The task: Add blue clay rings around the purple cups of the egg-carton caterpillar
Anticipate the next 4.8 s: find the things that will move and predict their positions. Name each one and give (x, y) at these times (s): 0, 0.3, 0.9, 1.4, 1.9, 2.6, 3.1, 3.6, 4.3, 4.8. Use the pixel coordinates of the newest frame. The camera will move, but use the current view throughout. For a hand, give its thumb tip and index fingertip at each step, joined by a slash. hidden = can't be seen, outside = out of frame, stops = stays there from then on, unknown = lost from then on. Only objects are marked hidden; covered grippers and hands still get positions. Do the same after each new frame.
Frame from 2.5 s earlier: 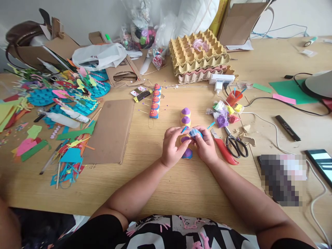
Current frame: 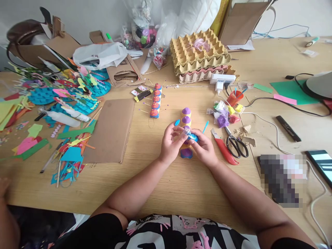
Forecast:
blue clay in clear plastic wrapper: (192, 137) (192, 137) (194, 137) (193, 140) (192, 139) (199, 133) (212, 135) stops
small piece of blue clay: hidden (178, 124) (183, 128) (184, 128) (181, 128) (179, 125) (183, 129) (187, 138) (186, 138) (192, 133)
light blue plastic sculpting tool: (205, 127) (209, 128) (212, 128) (213, 127) (211, 127) (221, 124) (218, 124) (207, 135) (213, 137) (214, 127)
right hand: (188, 140)/(186, 131) (190, 140)/(187, 130) (191, 137)/(189, 133) (194, 135)/(191, 138) (192, 135)/(191, 138) (201, 126)/(198, 130) (196, 130)/(196, 121) (187, 140)/(183, 135) (188, 139)/(186, 139) (193, 134)/(190, 132)

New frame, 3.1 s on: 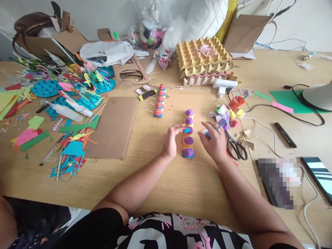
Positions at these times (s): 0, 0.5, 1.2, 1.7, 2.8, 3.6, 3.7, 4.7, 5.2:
small piece of blue clay: (187, 130) (190, 139) (190, 139) (195, 134) (194, 137) stops
light blue plastic sculpting tool: (220, 127) (210, 136) (215, 139) (217, 129) (215, 130) (216, 130) (215, 130) (213, 127) (213, 127)
left hand: (169, 126)/(185, 130) (174, 131)/(191, 137) (173, 128)/(193, 136) (194, 138)/(193, 134) (178, 131)/(194, 133) (176, 131)/(195, 134) (177, 131)/(195, 134) (183, 133)/(196, 139) (179, 131)/(196, 135)
right hand: (199, 132)/(199, 123) (190, 140)/(186, 135) (191, 139)/(189, 139) (196, 135)/(194, 133) (195, 136)/(191, 134) (192, 137)/(191, 132) (191, 137)/(191, 129) (193, 136)/(192, 128) (191, 138)/(191, 126)

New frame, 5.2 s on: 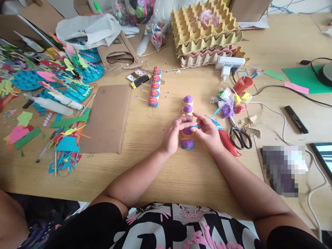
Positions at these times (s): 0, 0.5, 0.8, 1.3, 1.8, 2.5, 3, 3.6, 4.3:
right hand: (190, 128)/(190, 115) (193, 126)/(193, 111) (188, 129)/(192, 111) (193, 127)/(194, 114) (189, 130)/(188, 125) (200, 126)/(192, 129) (197, 125)/(197, 133) (197, 125)/(195, 134) (199, 126)/(197, 137)

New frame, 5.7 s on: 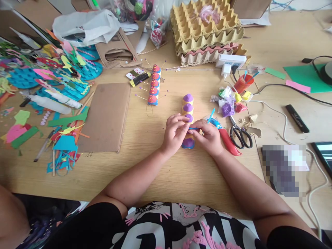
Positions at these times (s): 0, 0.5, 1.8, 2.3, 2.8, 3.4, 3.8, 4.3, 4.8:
left hand: (188, 123)/(189, 130) (192, 126)/(192, 125) (195, 129)/(194, 126) (192, 127)/(191, 127) (190, 126)/(190, 124) (190, 125)/(188, 127) (182, 119)/(184, 122) (191, 126)/(192, 122) (190, 124)/(189, 124)
right hand: (187, 131)/(188, 129) (198, 122)/(198, 135) (198, 123)/(196, 137) (190, 132)/(186, 124) (194, 126)/(191, 131) (188, 131)/(186, 124) (196, 125)/(193, 134) (195, 124)/(196, 135) (193, 130)/(190, 124)

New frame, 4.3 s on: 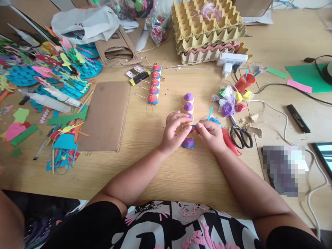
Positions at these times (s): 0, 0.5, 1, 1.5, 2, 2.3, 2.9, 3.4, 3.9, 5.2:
left hand: (191, 126)/(192, 122) (190, 123)/(189, 124) (194, 128)/(193, 123) (189, 124)/(189, 126) (197, 131)/(193, 123) (192, 126)/(191, 125) (189, 122)/(188, 123) (194, 126)/(191, 123) (193, 126)/(190, 127) (195, 128)/(193, 127)
right hand: (195, 123)/(196, 134) (193, 129)/(190, 123) (192, 127)/(194, 127) (192, 127)/(193, 127) (197, 122)/(195, 126) (200, 122)/(193, 125) (192, 126)/(189, 119) (194, 124)/(195, 126) (194, 129)/(193, 125) (196, 128)/(195, 131)

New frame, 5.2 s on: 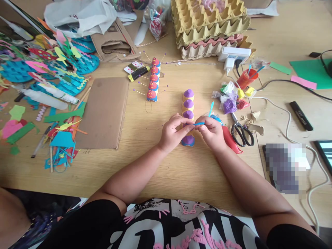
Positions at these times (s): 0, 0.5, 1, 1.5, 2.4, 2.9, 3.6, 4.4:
small piece of blue clay: (198, 124) (192, 124) (193, 124) (196, 123) (192, 124) (193, 123) (194, 127) (193, 123)
left hand: (195, 125)/(193, 125) (193, 122)/(188, 127) (196, 126)/(193, 119) (191, 121)/(189, 124) (195, 125)/(193, 123) (193, 122)/(190, 125) (191, 121)/(187, 133) (192, 122)/(189, 124)
right hand: (196, 125)/(196, 129) (191, 126)/(191, 126) (198, 119)/(196, 129) (190, 125)/(191, 123) (197, 122)/(198, 127) (194, 125)/(196, 127) (187, 129)/(188, 126) (198, 122)/(191, 124)

